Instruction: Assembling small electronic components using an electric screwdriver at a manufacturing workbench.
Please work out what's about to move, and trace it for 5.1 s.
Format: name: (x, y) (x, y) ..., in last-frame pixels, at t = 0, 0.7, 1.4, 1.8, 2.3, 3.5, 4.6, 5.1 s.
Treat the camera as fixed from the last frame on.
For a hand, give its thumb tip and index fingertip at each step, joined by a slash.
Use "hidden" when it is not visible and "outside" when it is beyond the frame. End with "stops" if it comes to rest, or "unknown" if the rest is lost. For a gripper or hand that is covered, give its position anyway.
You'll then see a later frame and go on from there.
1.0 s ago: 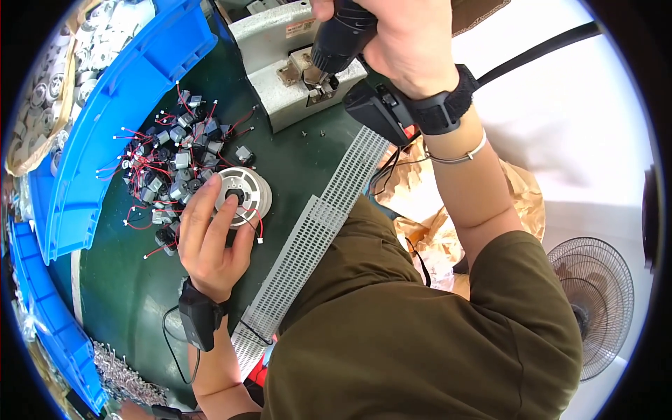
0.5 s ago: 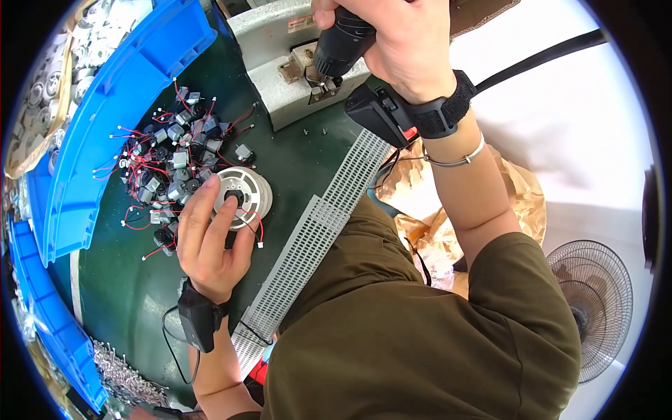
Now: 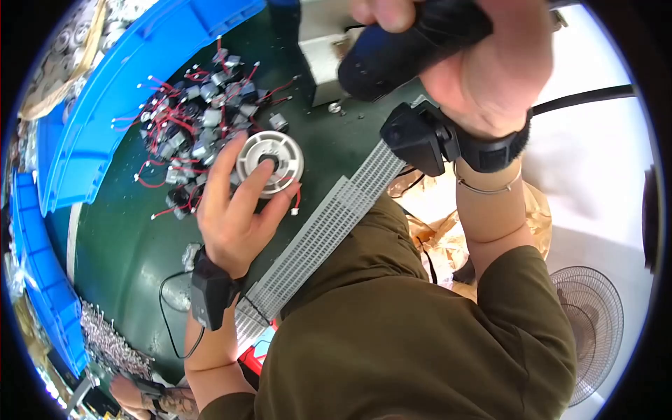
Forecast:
black electric screwdriver: (407, 47) (274, 85) (250, 103) (267, 17) hidden outside hidden outside
round white plastic housing with wired motor: (268, 163) (256, 173) (254, 167) (173, 195) (84, 302) stops
round white plastic housing: hidden hidden hidden hidden hidden (157, 181) (267, 163) (279, 157)
small black motor with red wires: hidden hidden hidden hidden hidden (254, 79) (266, 162) (282, 158)
left hand: (284, 185)/(266, 162) (290, 182)/(272, 162) (292, 185)/(275, 162) (212, 188)/(182, 175) (53, 254)/(35, 257) (171, 193)/(152, 143) (280, 193)/(262, 120) (288, 185)/(278, 158)
right hand: outside (176, 63)/(181, 12) (158, 96)/(160, 34) unknown

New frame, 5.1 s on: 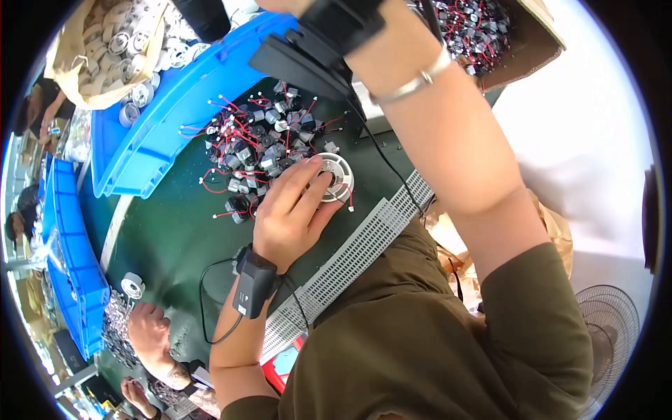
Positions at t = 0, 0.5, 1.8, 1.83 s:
black electric screwdriver: (201, 15) (425, 52) (351, 108) (349, 109)
small black motor with red wires: (331, 178) (316, 182) (327, 177) (328, 178)
left hand: (334, 202)/(329, 177) (317, 202)/(314, 178) (334, 202)/(323, 178) (334, 202)/(324, 177)

